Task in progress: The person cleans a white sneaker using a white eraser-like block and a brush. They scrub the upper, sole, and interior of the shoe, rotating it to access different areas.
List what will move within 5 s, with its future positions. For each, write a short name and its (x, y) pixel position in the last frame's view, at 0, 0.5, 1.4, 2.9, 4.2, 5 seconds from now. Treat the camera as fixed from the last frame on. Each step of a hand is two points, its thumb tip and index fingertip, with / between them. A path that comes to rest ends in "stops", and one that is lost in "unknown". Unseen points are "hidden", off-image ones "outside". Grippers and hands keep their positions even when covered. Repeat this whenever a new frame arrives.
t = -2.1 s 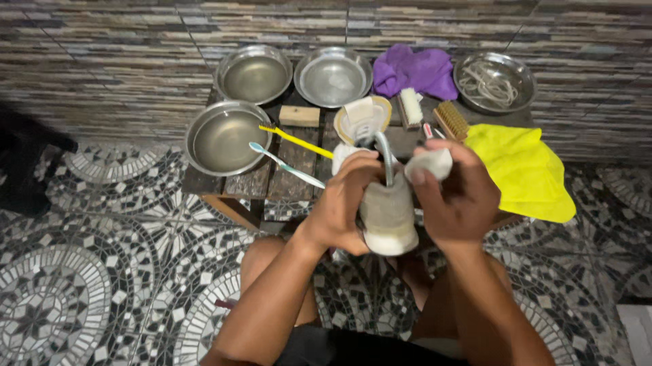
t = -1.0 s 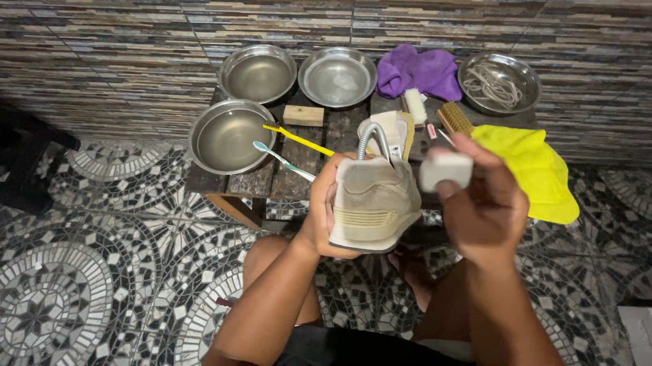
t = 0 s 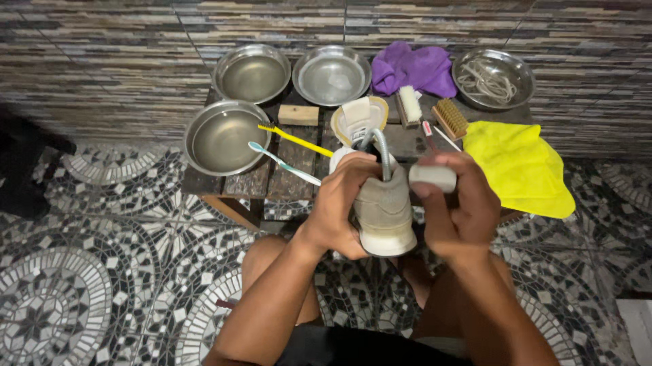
white eraser block: (432, 179) (428, 175) (427, 175) (425, 181) (432, 170) (433, 162)
left hand: (390, 255)/(380, 189) (393, 253)/(380, 183) (400, 245)/(383, 187) (399, 249)/(382, 189) (389, 271)/(376, 199) (395, 221)/(384, 184)
right hand: (423, 181)/(431, 170) (421, 182)/(426, 163) (423, 181)/(424, 169) (426, 183)/(425, 171) (436, 178)/(429, 161) (426, 180)/(436, 153)

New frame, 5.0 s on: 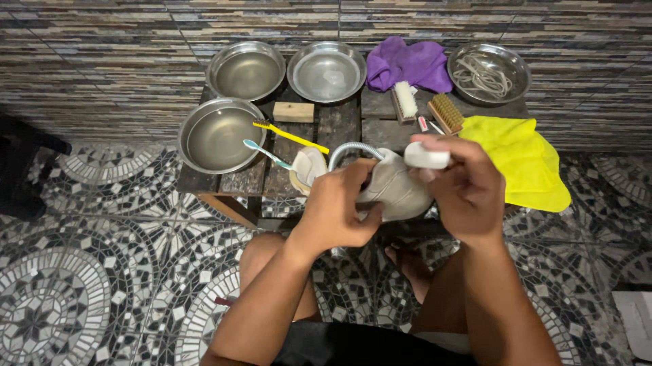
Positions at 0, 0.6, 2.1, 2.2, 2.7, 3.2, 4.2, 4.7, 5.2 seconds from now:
white sneaker: (382, 188) (373, 192) (363, 194) (376, 198) (363, 194) (353, 201) (360, 203) (363, 202) (369, 192)
white eraser block: (427, 157) (414, 176) (396, 183) (404, 161) (388, 186) (377, 181) (386, 172) (389, 158) (432, 133)
left hand: (390, 216)/(379, 179) (394, 213)/(391, 191) (381, 210)/(374, 204) (388, 214)/(378, 201) (380, 210)/(382, 197) (375, 204)/(369, 199) (375, 201)/(372, 188) (372, 194)/(372, 174) (374, 205)/(362, 190)
right hand: (421, 175)/(430, 147) (399, 192)/(422, 163) (382, 200)/(397, 171) (390, 179)/(409, 146) (373, 205)/(387, 175) (364, 197)/(373, 165) (373, 193)/(387, 161) (370, 179)/(390, 147) (445, 134)/(415, 136)

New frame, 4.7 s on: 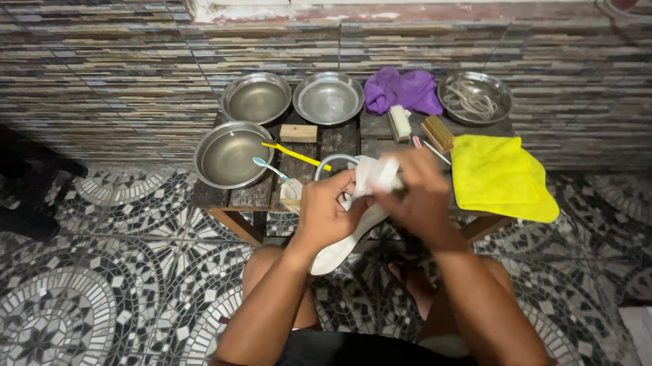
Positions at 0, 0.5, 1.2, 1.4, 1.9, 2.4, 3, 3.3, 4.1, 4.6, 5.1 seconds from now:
white sneaker: (362, 213) (366, 203) (344, 210) (342, 195) (384, 174) (376, 144) (362, 139) (369, 139) (383, 153) (387, 168) (372, 156)
white eraser block: (384, 174) (423, 153) (408, 168) (401, 175) (489, 132) (382, 177) (369, 180) (360, 190) (388, 172) (445, 126) (420, 142)
left hand: (369, 206)/(369, 188) (371, 215)/(361, 202) (262, 190)/(316, 201) (258, 181)/(309, 177) (352, 203)/(346, 161) (326, 173)/(333, 171) (318, 173)/(329, 174) (322, 172)/(331, 171) (347, 179)/(348, 187) (340, 176)/(344, 179) (319, 166)/(332, 171)
right hand: (367, 192)/(385, 164) (435, 154)/(408, 155) (417, 167)/(403, 172) (412, 171)/(400, 183) (494, 137)/(504, 130) (367, 189)/(393, 167) (354, 193)/(377, 171) (346, 203)/(366, 178) (372, 187)/(391, 161) (431, 132)/(454, 117) (405, 150)/(429, 131)

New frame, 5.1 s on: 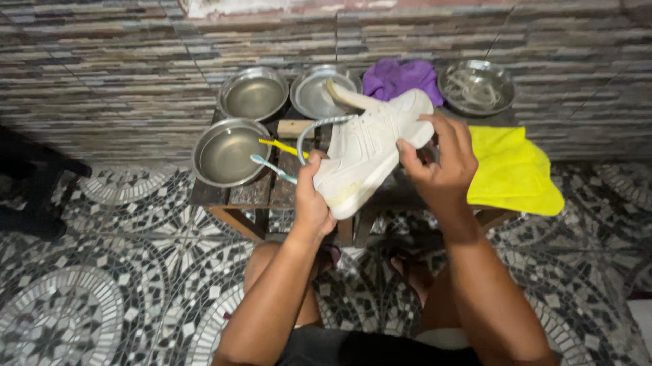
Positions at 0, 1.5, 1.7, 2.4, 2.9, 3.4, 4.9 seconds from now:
white sneaker: (369, 150) (361, 141) (364, 147) (340, 123) (287, 144) (304, 158) (255, 149)
white eraser block: (416, 135) (352, 176) (390, 142) (420, 135) (389, 154) (377, 164) (434, 150)
left hand: (315, 163)/(329, 167) (318, 161)/(322, 161) (318, 158)/(331, 159) (379, 198)/(318, 145) (332, 165)/(308, 148) (355, 189)/(348, 175) (235, 172)/(257, 139)
right hand: (401, 143)/(425, 124) (357, 191)/(349, 173) (391, 157)/(394, 136) (431, 144)/(427, 135) (385, 157)/(398, 141) (372, 164)/(383, 150) (430, 152)/(438, 136)

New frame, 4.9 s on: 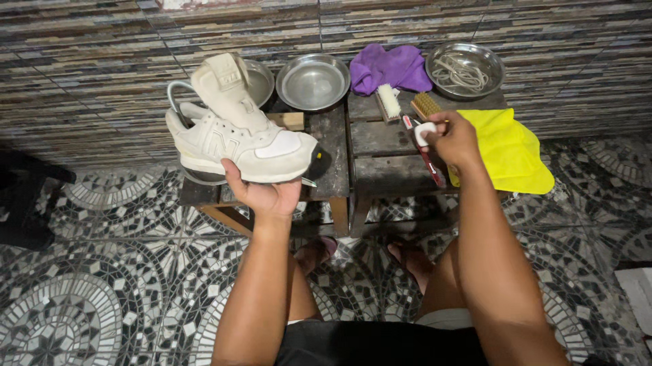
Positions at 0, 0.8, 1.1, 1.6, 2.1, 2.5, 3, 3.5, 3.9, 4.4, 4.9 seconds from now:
white sneaker: (242, 142) (263, 140) (266, 140) (272, 140) (273, 139) (275, 140) (279, 135) (277, 121) (300, 142) (304, 140) (314, 142)
white eraser block: (425, 133) (463, 102) (483, 100) (481, 99) (441, 96) stops
wooden brush with tan bristles: (427, 107) (427, 107) (427, 107) (427, 107) (427, 107) (427, 107) (426, 105) (425, 98) (366, 125) (350, 139) (379, 116)
left hand: (224, 167)/(244, 132) (248, 162)/(264, 132) (249, 161)/(267, 130) (257, 158)/(275, 129) (254, 157)/(276, 130) (256, 158)/(280, 131) (266, 154)/(288, 131) (283, 148)/(268, 130) (349, 167)/(307, 142) (360, 163)/(323, 145) (363, 174)/(326, 139)
right hand: (421, 136)/(428, 119) (469, 108)/(466, 97) (489, 109)/(489, 98) (483, 108)/(484, 100) (442, 105)/(451, 98) (444, 106)/(458, 102) (427, 122)/(447, 117) (427, 102)/(442, 90) (371, 127)/(377, 111) (358, 144)/(367, 118) (384, 122)/(399, 102)

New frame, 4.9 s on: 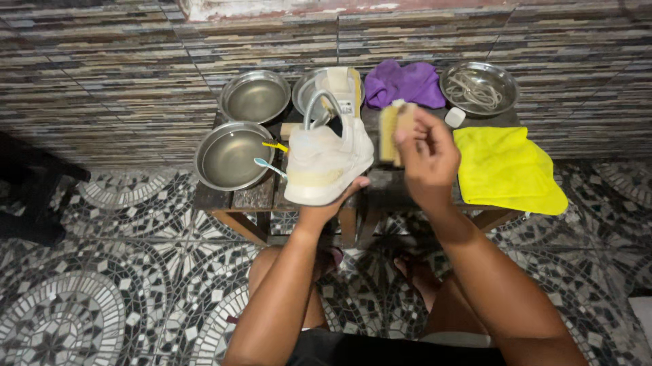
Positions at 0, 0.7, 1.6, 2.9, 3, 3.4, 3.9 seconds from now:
white sneaker: (328, 155) (345, 147) (358, 199) (371, 222) (372, 218) (367, 211) (381, 209)
wooden brush with tan bristles: (397, 133) (404, 129) (379, 198) (386, 202) (404, 159) (413, 200) (407, 145)
left hand: (376, 188)/(340, 151) (376, 186)/(338, 138) (356, 189)/(347, 155) (341, 230)/(365, 185) (340, 232)/(365, 184) (351, 219)/(353, 201) (364, 229)/(373, 220)
right hand: (399, 138)/(415, 119) (405, 140)/(422, 119) (398, 190)/(381, 177) (413, 202)/(397, 196) (414, 173)/(404, 152) (438, 189)/(428, 189) (410, 161)/(409, 135)

